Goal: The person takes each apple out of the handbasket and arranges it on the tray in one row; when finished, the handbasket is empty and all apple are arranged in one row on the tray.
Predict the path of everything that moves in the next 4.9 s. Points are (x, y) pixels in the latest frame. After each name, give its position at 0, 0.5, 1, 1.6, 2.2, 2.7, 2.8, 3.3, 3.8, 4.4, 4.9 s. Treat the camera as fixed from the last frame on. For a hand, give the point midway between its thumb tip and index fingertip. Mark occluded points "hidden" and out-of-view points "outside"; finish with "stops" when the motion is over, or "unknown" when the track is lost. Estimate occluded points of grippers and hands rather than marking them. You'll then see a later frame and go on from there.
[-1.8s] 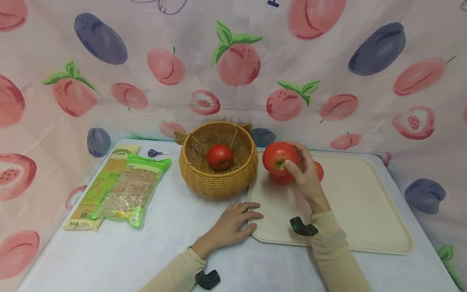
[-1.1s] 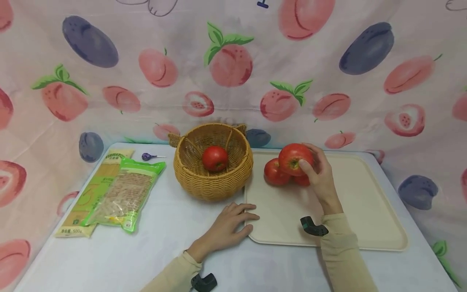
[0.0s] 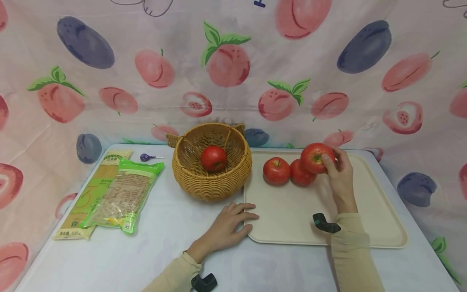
red apple: (318, 158) (323, 160) (328, 161) (332, 164) (332, 168) (331, 171) stops
right hand: (325, 151) (331, 152) (336, 153) (340, 155) (341, 159) (340, 162) (340, 163) (344, 164) (343, 164) (345, 163) (335, 153)

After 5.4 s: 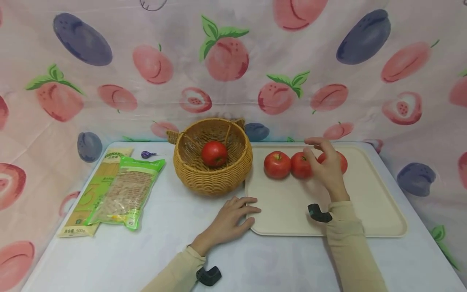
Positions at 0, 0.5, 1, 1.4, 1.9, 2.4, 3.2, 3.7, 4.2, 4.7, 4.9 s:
right hand: (306, 146) (271, 146) (246, 149) (233, 148) (224, 148) (215, 149) (211, 154) (212, 158) (210, 157) (209, 149) (212, 146)

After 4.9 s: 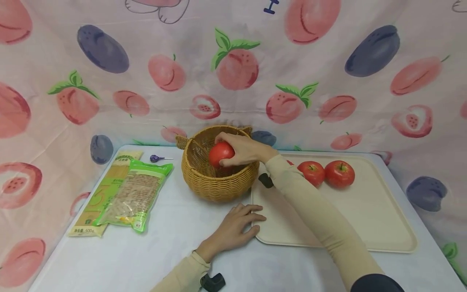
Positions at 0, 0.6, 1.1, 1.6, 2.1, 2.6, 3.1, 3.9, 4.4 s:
red apple: (222, 155) (228, 150) (236, 144) (246, 142) (255, 140) (270, 148) (283, 158) (306, 159) (319, 156)
right hand: (219, 153) (225, 145) (236, 137) (248, 134) (259, 133) (276, 141) (289, 150) (312, 153) (325, 150)

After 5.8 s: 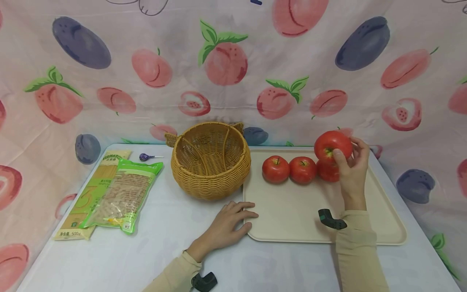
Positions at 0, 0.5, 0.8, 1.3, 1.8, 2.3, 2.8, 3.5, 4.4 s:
red apple: (333, 148) (341, 147) (348, 148) (355, 151) (359, 155) (362, 160) (361, 166) (358, 170) (357, 169)
right hand: (343, 144) (352, 144) (357, 145) (366, 147) (368, 149) (373, 155) (373, 160) stops

